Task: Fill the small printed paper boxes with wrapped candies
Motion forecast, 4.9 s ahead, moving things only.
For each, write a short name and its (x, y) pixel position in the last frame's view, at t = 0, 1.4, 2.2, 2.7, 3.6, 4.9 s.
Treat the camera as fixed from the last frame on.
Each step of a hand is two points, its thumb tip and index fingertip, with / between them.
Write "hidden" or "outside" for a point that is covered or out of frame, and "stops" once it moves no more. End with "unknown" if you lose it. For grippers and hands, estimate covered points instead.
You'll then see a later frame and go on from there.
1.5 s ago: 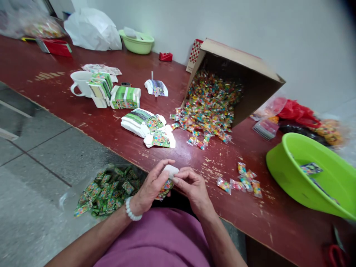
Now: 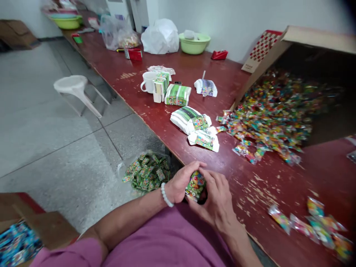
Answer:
small green printed paper box: (204, 141) (208, 159) (199, 189) (201, 192) (205, 195) (218, 180)
left hand: (206, 166)/(209, 167) (204, 157)/(200, 154) (202, 196)/(213, 202) (213, 199)/(216, 207) (218, 221)/(222, 214) (218, 177)/(217, 163)
right hand: (190, 193)/(199, 168) (220, 157)/(220, 160) (210, 172)/(211, 160) (213, 188)/(214, 187) (210, 218)/(203, 169) (230, 176)/(232, 168)

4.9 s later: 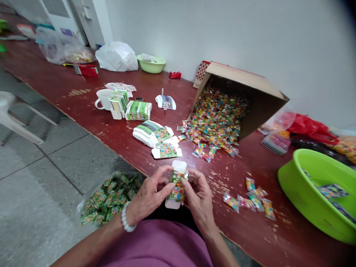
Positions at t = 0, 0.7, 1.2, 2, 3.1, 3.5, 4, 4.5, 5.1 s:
small green printed paper box: (177, 188) (174, 198) (170, 196) (168, 199) (171, 197) (171, 191) (153, 208) (142, 193) (168, 204)
wrapped colorful candy: (207, 157) (207, 157) (207, 157) (207, 157) (207, 157) (207, 157) (208, 161) (194, 175) (176, 186)
left hand: (175, 184)/(174, 171) (178, 185)/(176, 186) (172, 172)/(186, 183) (173, 177)/(186, 183) (175, 175)/(185, 180) (174, 173)/(181, 173) (164, 197)/(166, 192) (143, 190)/(147, 181) (175, 211)/(179, 194)
right hand: (183, 181)/(186, 173) (181, 185)/(183, 175) (182, 185)/(178, 186) (178, 187)/(177, 191) (181, 183)/(176, 187) (190, 170)/(185, 167) (206, 164)/(207, 162) (199, 170)/(198, 170) (181, 182)/(181, 185)

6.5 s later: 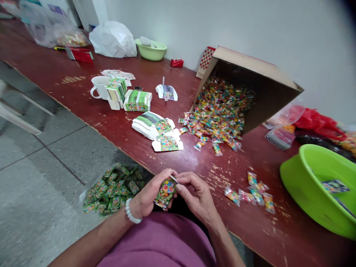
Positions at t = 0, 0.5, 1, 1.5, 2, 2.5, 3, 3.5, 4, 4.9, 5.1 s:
small green printed paper box: (168, 143) (168, 143) (168, 143) (168, 143) (168, 143) (168, 147) (166, 185) (171, 192) (172, 187) stops
left hand: (171, 169)/(180, 177) (171, 167)/(185, 179) (170, 173)/(174, 181) (132, 170)/(133, 170) (160, 148)/(157, 139) (156, 151)/(156, 139) (172, 190)/(179, 189) (171, 197)/(185, 192) (175, 187)/(185, 192) (177, 185)/(176, 200) (180, 190)/(177, 199)
right hand: (177, 186)/(176, 186) (177, 180)/(178, 185) (159, 207)/(169, 176) (166, 179)/(174, 160) (175, 171)/(174, 167) (180, 146)/(181, 143) (180, 168)/(177, 170) (185, 169)/(181, 163) (182, 176)/(182, 168) (181, 183)/(180, 181) (182, 184)/(182, 185)

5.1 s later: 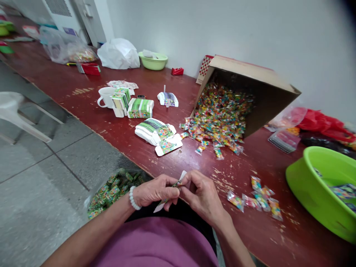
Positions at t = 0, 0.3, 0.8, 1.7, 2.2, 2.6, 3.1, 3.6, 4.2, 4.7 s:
small green printed paper box: (171, 191) (171, 191) (170, 187) (179, 184) (178, 183) (174, 190) (174, 191) (171, 201) (171, 204) (171, 199)
left hand: (180, 193)/(178, 203) (182, 193)/(179, 201) (185, 190)/(180, 191) (182, 181)/(179, 171) (179, 178)/(179, 165) (178, 176)/(181, 174) (179, 178)/(181, 175) (178, 186)/(179, 185) (177, 189)/(179, 188) (178, 187)/(179, 185)
right hand: (183, 188)/(183, 189) (181, 189)/(183, 189) (181, 180)/(185, 170) (182, 177)/(182, 168) (186, 176)/(185, 169) (186, 177)/(181, 172) (185, 179)/(184, 182) (181, 186)/(181, 190) (181, 189)/(183, 188) (180, 189)/(180, 187)

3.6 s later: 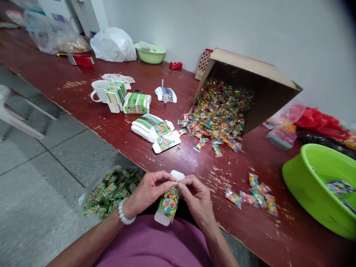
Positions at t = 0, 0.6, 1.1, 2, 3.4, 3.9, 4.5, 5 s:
small green printed paper box: (169, 200) (169, 203) (169, 199) (168, 201) (169, 197) (167, 203) (165, 206) (164, 208)
left hand: (176, 185)/(177, 184) (175, 188)/(176, 187) (176, 185)/(177, 183) (176, 188)/(178, 188) (174, 182)/(174, 183) (173, 186)/(174, 185) (172, 188)/(172, 188) (172, 190)/(171, 189)
right hand: (179, 184)/(179, 188) (179, 187)/(181, 186) (178, 188)/(178, 185) (178, 189)/(181, 191) (180, 187)/(182, 186) (178, 190)/(179, 193) (174, 193)/(177, 194) (172, 195)/(176, 194)

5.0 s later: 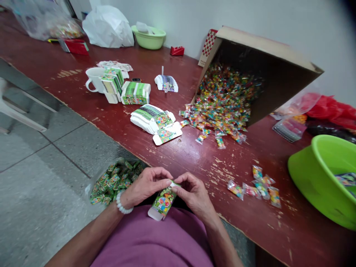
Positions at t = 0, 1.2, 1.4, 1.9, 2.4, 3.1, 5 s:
small green printed paper box: (164, 200) (167, 194) (169, 194) (167, 191) (164, 188) (165, 173) (168, 168)
wrapped colorful candy: (220, 142) (220, 142) (220, 142) (220, 142) (220, 142) (220, 140) (192, 171)
left hand: (172, 183)/(172, 182) (176, 174)/(183, 180) (177, 174)/(185, 174) (172, 167)/(184, 167) (173, 168)/(184, 168) (172, 170)/(170, 161) (169, 177)/(175, 171)
right hand: (172, 188)/(176, 186) (178, 182)/(182, 185) (180, 179)/(184, 184) (178, 176)/(181, 182) (178, 182)/(174, 181) (219, 143)/(221, 145) (197, 169)/(197, 169)

